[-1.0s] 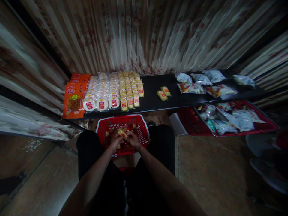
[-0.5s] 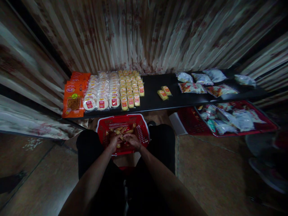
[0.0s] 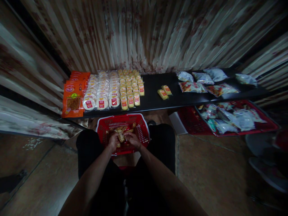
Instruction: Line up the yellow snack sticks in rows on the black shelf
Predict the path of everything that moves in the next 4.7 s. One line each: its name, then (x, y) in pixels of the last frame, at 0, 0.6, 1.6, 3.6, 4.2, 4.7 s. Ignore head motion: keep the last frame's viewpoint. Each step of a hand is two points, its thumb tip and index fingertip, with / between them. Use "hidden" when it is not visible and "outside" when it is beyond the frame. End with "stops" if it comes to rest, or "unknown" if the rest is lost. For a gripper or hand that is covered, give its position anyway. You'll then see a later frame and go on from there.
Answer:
yellow snack packet with red label: (121, 136) (126, 132) (139, 123) hidden hidden hidden
left hand: (120, 135)/(121, 134) (124, 134)/(125, 133) (137, 129)/(137, 123) (162, 110)/(165, 103) unknown
right hand: (124, 137)/(124, 136) (125, 134)/(125, 135) (141, 126)/(141, 123) (151, 95)/(150, 92) unknown

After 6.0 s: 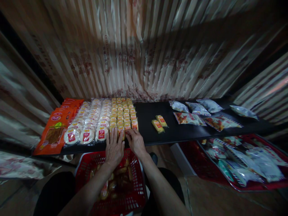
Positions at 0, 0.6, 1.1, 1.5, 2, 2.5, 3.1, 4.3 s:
left hand: (122, 142)/(123, 131) (123, 141)/(125, 131) (127, 141)/(130, 131) (128, 140)/(131, 130) (128, 141)/(131, 131) (129, 140)/(130, 129) (129, 139)/(131, 129) (126, 140)/(129, 130)
right hand: (128, 135)/(125, 133) (136, 129)/(135, 125) (136, 127)/(136, 124) (137, 126)/(139, 122) (143, 113)/(141, 113) (135, 113)/(133, 110) (140, 107)/(137, 106) (150, 129)/(142, 125)

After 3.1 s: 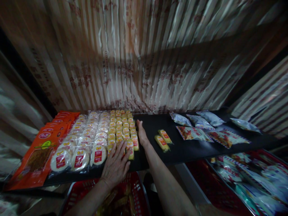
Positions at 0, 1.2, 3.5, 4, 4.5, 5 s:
yellow snack packet with red label: hidden hidden hidden hidden (109, 210) outside
left hand: (130, 162)/(132, 148) (127, 164)/(130, 150) outside outside/(108, 212) outside/(103, 209) outside/(100, 200)
right hand: (141, 121)/(137, 120) (155, 149)/(145, 143) unknown

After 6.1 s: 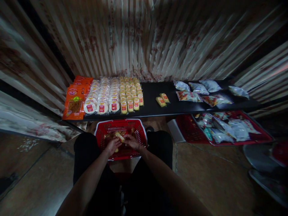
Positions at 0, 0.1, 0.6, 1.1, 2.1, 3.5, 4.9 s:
yellow snack packet with red label: (120, 137) (119, 137) (119, 139) (118, 137) (121, 138) (133, 131) (142, 132)
left hand: (119, 139)/(119, 137) (119, 140)/(119, 137) (118, 139)/(119, 137) (117, 138)/(118, 137) (120, 139)/(120, 136) (131, 135)/(131, 135) (140, 137)/(143, 139)
right hand: (123, 141)/(123, 139) (123, 141)/(122, 139) (123, 140)/(122, 138) (124, 139)/(122, 136) (122, 139)/(123, 140) (134, 137)/(132, 133) (146, 139)/(143, 137)

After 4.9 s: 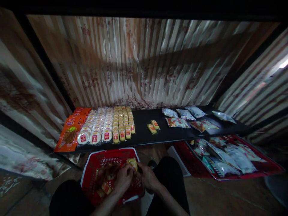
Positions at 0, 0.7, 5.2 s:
yellow snack packet with red label: (132, 164) (146, 143) (133, 110)
left hand: (130, 171)/(133, 173) (143, 152)/(147, 148) (140, 114)/(141, 114)
right hand: (136, 173)/(133, 170) (148, 148)/(145, 143) unknown

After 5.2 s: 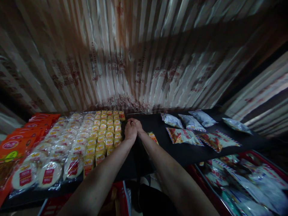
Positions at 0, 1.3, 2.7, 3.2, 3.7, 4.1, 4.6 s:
yellow snack packet with red label: hidden (145, 153) (138, 155) (138, 159) (137, 161) (138, 158) (140, 154)
left hand: (131, 123)/(132, 122) (144, 164)/(142, 151) (135, 163)/(138, 161) (136, 168)/(139, 167) (137, 168)/(141, 168) (143, 171)/(146, 174) (143, 173)/(143, 163)

